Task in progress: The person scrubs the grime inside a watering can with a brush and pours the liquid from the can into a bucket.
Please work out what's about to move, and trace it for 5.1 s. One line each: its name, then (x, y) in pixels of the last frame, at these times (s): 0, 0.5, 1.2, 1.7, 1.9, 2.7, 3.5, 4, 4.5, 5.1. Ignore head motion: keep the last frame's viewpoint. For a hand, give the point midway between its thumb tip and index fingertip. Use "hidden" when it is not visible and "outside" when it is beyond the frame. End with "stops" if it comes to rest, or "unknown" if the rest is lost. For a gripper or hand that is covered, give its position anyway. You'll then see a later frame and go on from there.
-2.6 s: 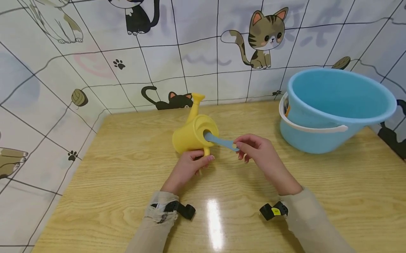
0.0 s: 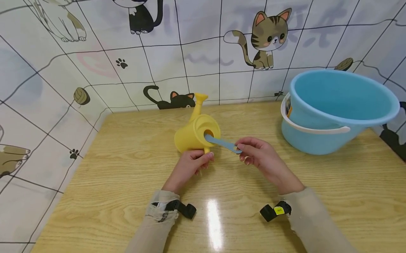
right hand: (240, 145) (240, 146) (236, 152) (242, 143) (243, 142) (233, 149) (231, 148) (227, 150) stops

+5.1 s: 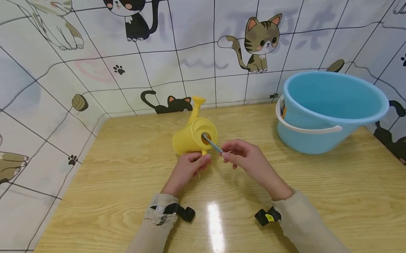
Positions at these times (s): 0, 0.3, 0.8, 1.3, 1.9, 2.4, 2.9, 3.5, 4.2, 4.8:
right hand: (225, 152) (225, 155) (225, 154) (226, 153) (223, 158) (220, 159) (220, 153) (224, 155) (226, 151) (231, 147)

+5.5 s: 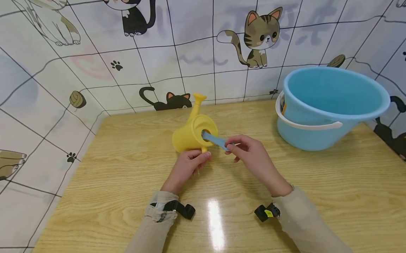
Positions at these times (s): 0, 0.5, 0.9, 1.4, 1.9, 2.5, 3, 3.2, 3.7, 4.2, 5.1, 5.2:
right hand: (230, 145) (235, 136) (234, 138) (232, 140) (230, 143) stops

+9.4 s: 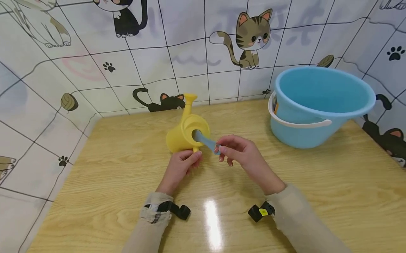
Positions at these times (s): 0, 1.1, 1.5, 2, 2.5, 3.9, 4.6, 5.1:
right hand: (222, 146) (224, 146) (223, 148) (222, 148) (222, 149) (226, 137) (234, 146) (234, 147)

